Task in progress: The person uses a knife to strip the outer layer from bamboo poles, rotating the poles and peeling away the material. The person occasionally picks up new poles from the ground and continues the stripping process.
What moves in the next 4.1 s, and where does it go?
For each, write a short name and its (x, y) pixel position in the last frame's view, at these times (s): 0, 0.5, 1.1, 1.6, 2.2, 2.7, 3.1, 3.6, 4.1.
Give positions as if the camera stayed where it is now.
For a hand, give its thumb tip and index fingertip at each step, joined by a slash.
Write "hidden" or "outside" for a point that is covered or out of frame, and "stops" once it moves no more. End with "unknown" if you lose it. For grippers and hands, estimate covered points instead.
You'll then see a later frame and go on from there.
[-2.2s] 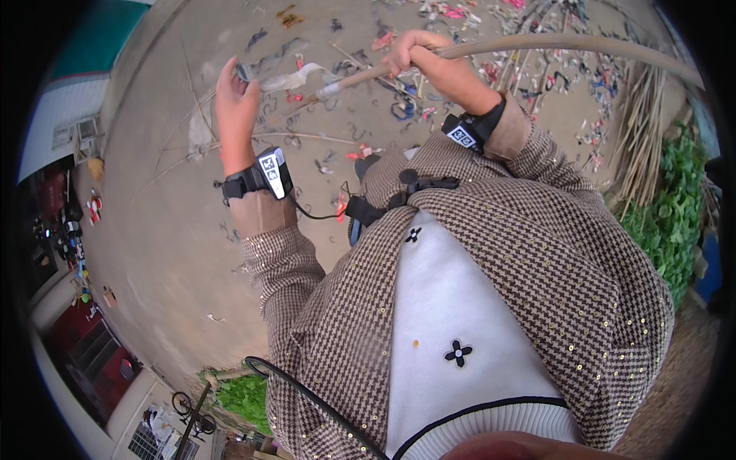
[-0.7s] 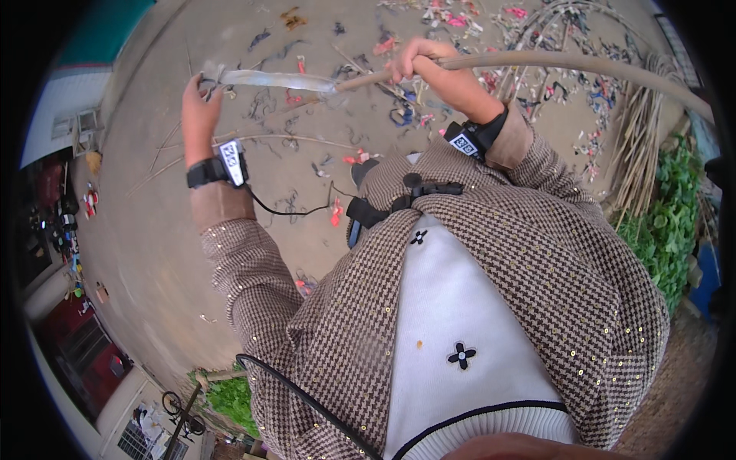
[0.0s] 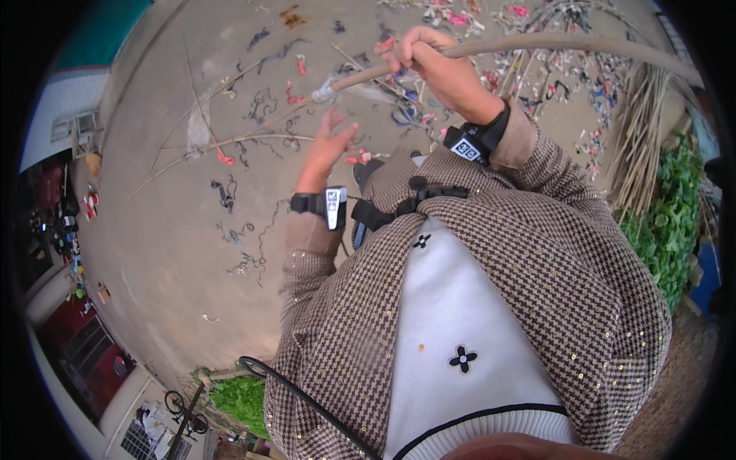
curved bamboo pole with orange bands: (357, 79) (347, 96) (327, 81) (340, 109) (373, 83) (378, 77) (379, 71) (367, 85) (362, 98)
pale plastic binding strip: (329, 89) (327, 121) (332, 109) (266, 85) (350, 91) (381, 83) (380, 81) (367, 105) (296, 61)
left hand: (350, 119)/(345, 105) (331, 137)/(329, 155) (350, 133)/(347, 144) (226, 77)/(227, 85) (332, 115)/(342, 102) (397, 81)/(387, 67) (402, 80)/(398, 65) (368, 125)/(368, 127) (269, 52)/(275, 57)
right hand: (407, 50)/(406, 62) (397, 66)/(398, 78) (391, 38)/(392, 49) (435, 79)/(444, 91) (483, 48)/(490, 58) (499, 36)/(505, 50) (499, 30)/(504, 44) (465, 48)/(470, 55) (464, 72)/(468, 78)

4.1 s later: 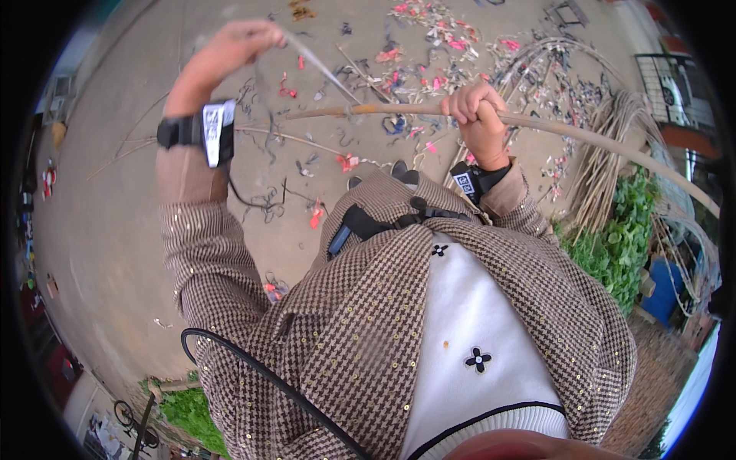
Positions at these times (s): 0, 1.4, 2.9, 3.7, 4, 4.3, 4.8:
curved bamboo pole with orange bands: (370, 109) (375, 107) (368, 81) (395, 82) (448, 121) (349, 75) (383, 66)
pale plastic binding strip: (311, 59) (349, 108) (342, 91) hidden hidden hidden hidden
left hand: (287, 42)/(288, 49) (345, 102)/(346, 101) (350, 88)/(352, 83) (264, 205)/(263, 203) (250, 152)/(266, 145) (256, 60)/(269, 75) (318, 22)/(327, 46)
right hand: (472, 102)/(475, 108) (477, 98)/(481, 105) (471, 66)/(472, 71) (525, 55)/(531, 67) (575, 96)/(579, 113) (578, 148)/(582, 158) (576, 163)/(576, 173)

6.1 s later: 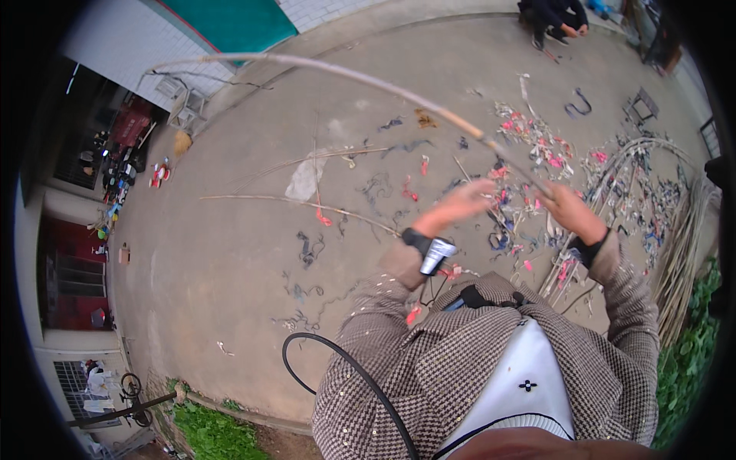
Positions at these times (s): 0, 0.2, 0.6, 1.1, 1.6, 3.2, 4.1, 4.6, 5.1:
curved bamboo pole with orange bands: (454, 120) (535, 110) (446, 139) (425, 182) (354, 211) (377, 184) (495, 186) (439, 174) (522, 46)
dark cloth strip: (201, 76) (180, 60) (197, 161) (265, 215) (313, 233) hidden hidden hidden hidden
left hand: (489, 205)/(492, 186) (287, 141)/(304, 124) (212, 125)/(234, 112) (266, 184)/(272, 181) (332, 201)/(341, 203) (175, 329)/(164, 322) (286, 92)/(300, 96) (193, 113)/(172, 102) (342, 43)/(349, 34)
right hand: (535, 196)/(535, 189) (592, 198)/(592, 196) (629, 227)/(632, 223) (622, 214)/(619, 194) (374, 219)/(374, 199) (386, 189)/(388, 185) (524, 192)/(537, 166) (514, 200)/(521, 192) (528, 77)/(547, 84)

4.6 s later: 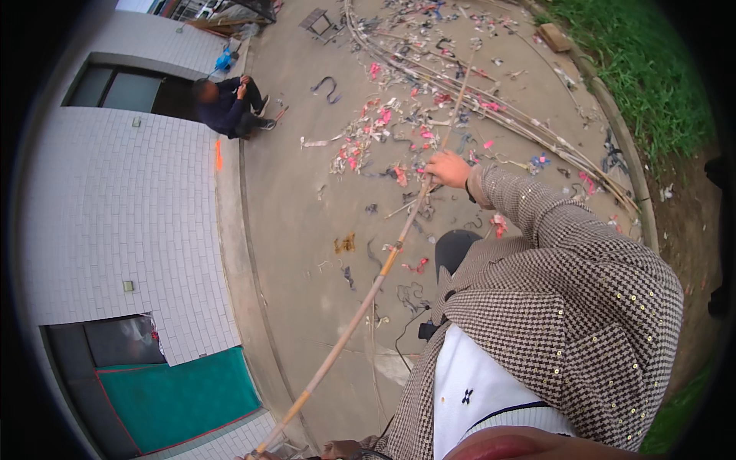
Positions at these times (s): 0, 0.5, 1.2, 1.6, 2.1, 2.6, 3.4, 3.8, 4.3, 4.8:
curved bamboo pole with orange bands: (397, 247) (277, 133) (362, 41) (374, 191) (431, 126) (469, 82) hidden hidden hidden hidden
left hand: (248, 457)/outside (240, 298)/(235, 289) (339, 100)/(324, 72) (392, 204)/(417, 196) (428, 132)/(443, 143) (355, 141)/(362, 130) (363, 293)/(363, 293) (437, 354)/(437, 353) (471, 437)/(472, 433) outside
right hand: (435, 181)/(428, 172) (304, 133)/(313, 119) (396, 56)/(407, 47) (435, 236)/(448, 216) (562, 320)/(570, 320) (535, 254)/(538, 269) (417, 95)/(420, 99) (443, 164)/(449, 166) (397, 258)/(404, 256) (385, 346)/(389, 343)

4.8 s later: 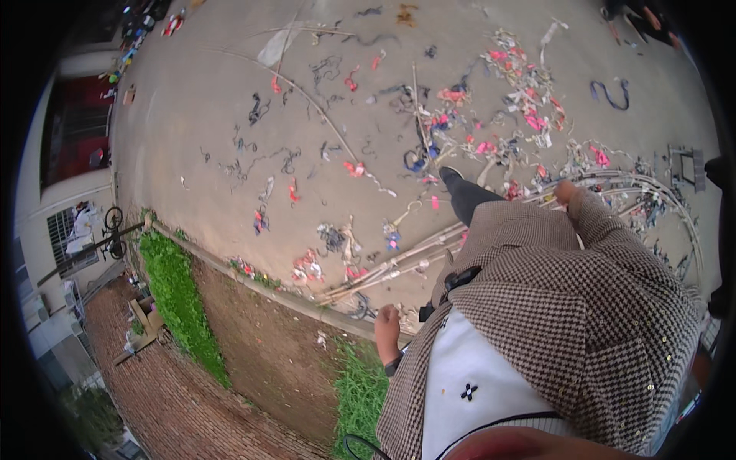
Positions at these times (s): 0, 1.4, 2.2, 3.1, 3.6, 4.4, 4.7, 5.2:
slender pale bamboo pole: (299, 90) (299, 90) (299, 90) (283, 83) (287, 92) (294, 124) (298, 132) (407, 45)
left hand: (394, 308)/(393, 305) (195, 185)/(198, 187) (197, 69)/(200, 70) (208, 66)/(211, 67) (218, 36)/(227, 26) (298, 31)/(305, 27) (304, 44)/(307, 37) (274, 32)/(297, 25)
right hand: (547, 191)/(549, 197) (312, 89)/(317, 91) (273, 46)/(276, 48) (276, 59)/(280, 60) (269, 75)/(275, 76) (220, 154)/(221, 160) (192, 175)/(191, 180) (213, 161)/(213, 167)

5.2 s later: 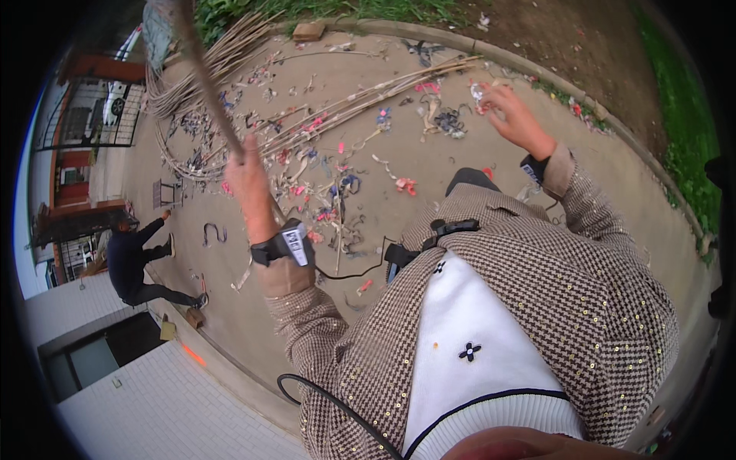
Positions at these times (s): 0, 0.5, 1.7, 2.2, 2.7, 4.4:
slender pale bamboo pole: (236, 147) (197, 198) (343, 103) (192, 37) hidden hidden
long bamboo pole with cloth ties: (305, 124) (305, 124) (305, 124) (305, 124) (305, 124) (307, 219)
left hand: (248, 136)/(255, 160) (87, 288)/(130, 272) (365, 341)/(362, 338) (391, 357)/(384, 355) (412, 361)/(407, 357) (413, 371)/(411, 368)
right hand: (492, 114)/(487, 104) (423, 128)/(412, 86) (507, 165)/(511, 165) (226, 134)/(233, 124) (327, 242)/(330, 240) (430, 199)/(434, 199)

